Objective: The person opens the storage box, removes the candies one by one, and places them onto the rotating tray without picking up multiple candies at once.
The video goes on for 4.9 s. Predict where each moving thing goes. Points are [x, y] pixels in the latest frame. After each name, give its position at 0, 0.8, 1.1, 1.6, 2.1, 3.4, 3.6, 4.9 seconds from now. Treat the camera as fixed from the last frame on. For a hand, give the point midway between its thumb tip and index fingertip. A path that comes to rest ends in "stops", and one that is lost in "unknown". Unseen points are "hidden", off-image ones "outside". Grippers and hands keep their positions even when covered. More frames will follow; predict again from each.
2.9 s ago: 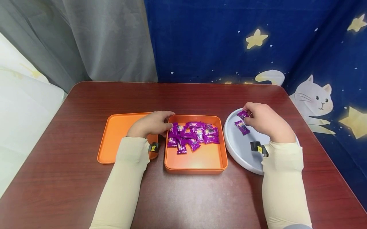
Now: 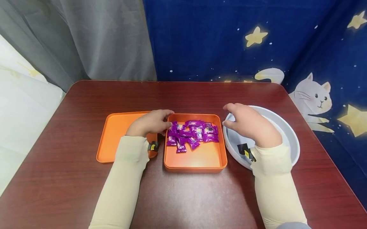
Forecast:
purple wrapped candy: [193, 143] [193, 143] [193, 143] [190, 141] [189, 141] [189, 141] [190, 141] [198, 135]
right hand: [221, 117] [195, 129] [188, 136] [186, 144] [184, 144] [187, 145] [187, 144] [193, 136]

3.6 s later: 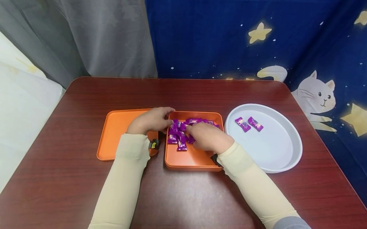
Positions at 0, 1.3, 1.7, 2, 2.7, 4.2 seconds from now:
purple wrapped candy: [190, 139] [199, 132] [201, 131] [209, 128] [240, 115] [254, 129]
right hand: [188, 142] [194, 134] [198, 132] [205, 130] [236, 116] [246, 123]

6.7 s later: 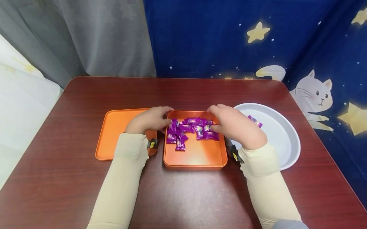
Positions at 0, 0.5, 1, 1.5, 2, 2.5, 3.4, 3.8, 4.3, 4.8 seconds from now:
purple wrapped candy: [200, 133] [200, 133] [200, 133] [196, 130] [195, 131] [195, 130] [194, 127] [193, 125] stops
right hand: [206, 121] [197, 123] [191, 126] [190, 132] [189, 134] [191, 136] [192, 130] [190, 125] stops

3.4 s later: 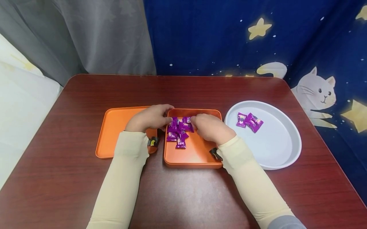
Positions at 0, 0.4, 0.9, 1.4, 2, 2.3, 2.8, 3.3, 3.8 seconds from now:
purple wrapped candy: [194, 126] [194, 124] [195, 122] [195, 122] [200, 118] [204, 116] [220, 110] [230, 112] [245, 112]
right hand: [192, 129] [190, 124] [192, 122] [191, 124] [197, 118] [201, 116] [217, 110] [227, 113] [244, 111]

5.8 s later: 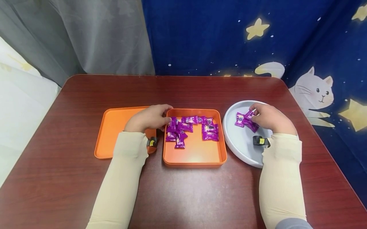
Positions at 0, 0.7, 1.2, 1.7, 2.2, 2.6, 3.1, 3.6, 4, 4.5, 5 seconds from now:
right hand: [248, 116] [248, 114] [247, 112] [246, 111] [237, 112] [232, 111] [229, 111] [226, 112] [225, 112] [217, 113] [192, 123]

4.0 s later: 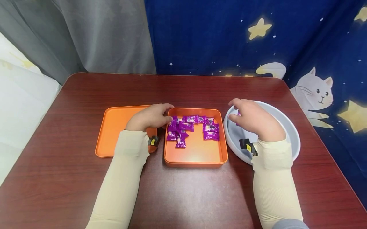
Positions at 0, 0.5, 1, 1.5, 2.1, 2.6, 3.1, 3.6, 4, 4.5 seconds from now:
purple wrapped candy: [186, 127] [186, 127] [186, 127] [186, 127] [186, 127] [187, 131] [188, 134] [189, 133] [191, 127] [200, 120]
right hand: [227, 112] [218, 113] [193, 123] [185, 129] [181, 130] [184, 134] [188, 138] [186, 136] [187, 130] [194, 123]

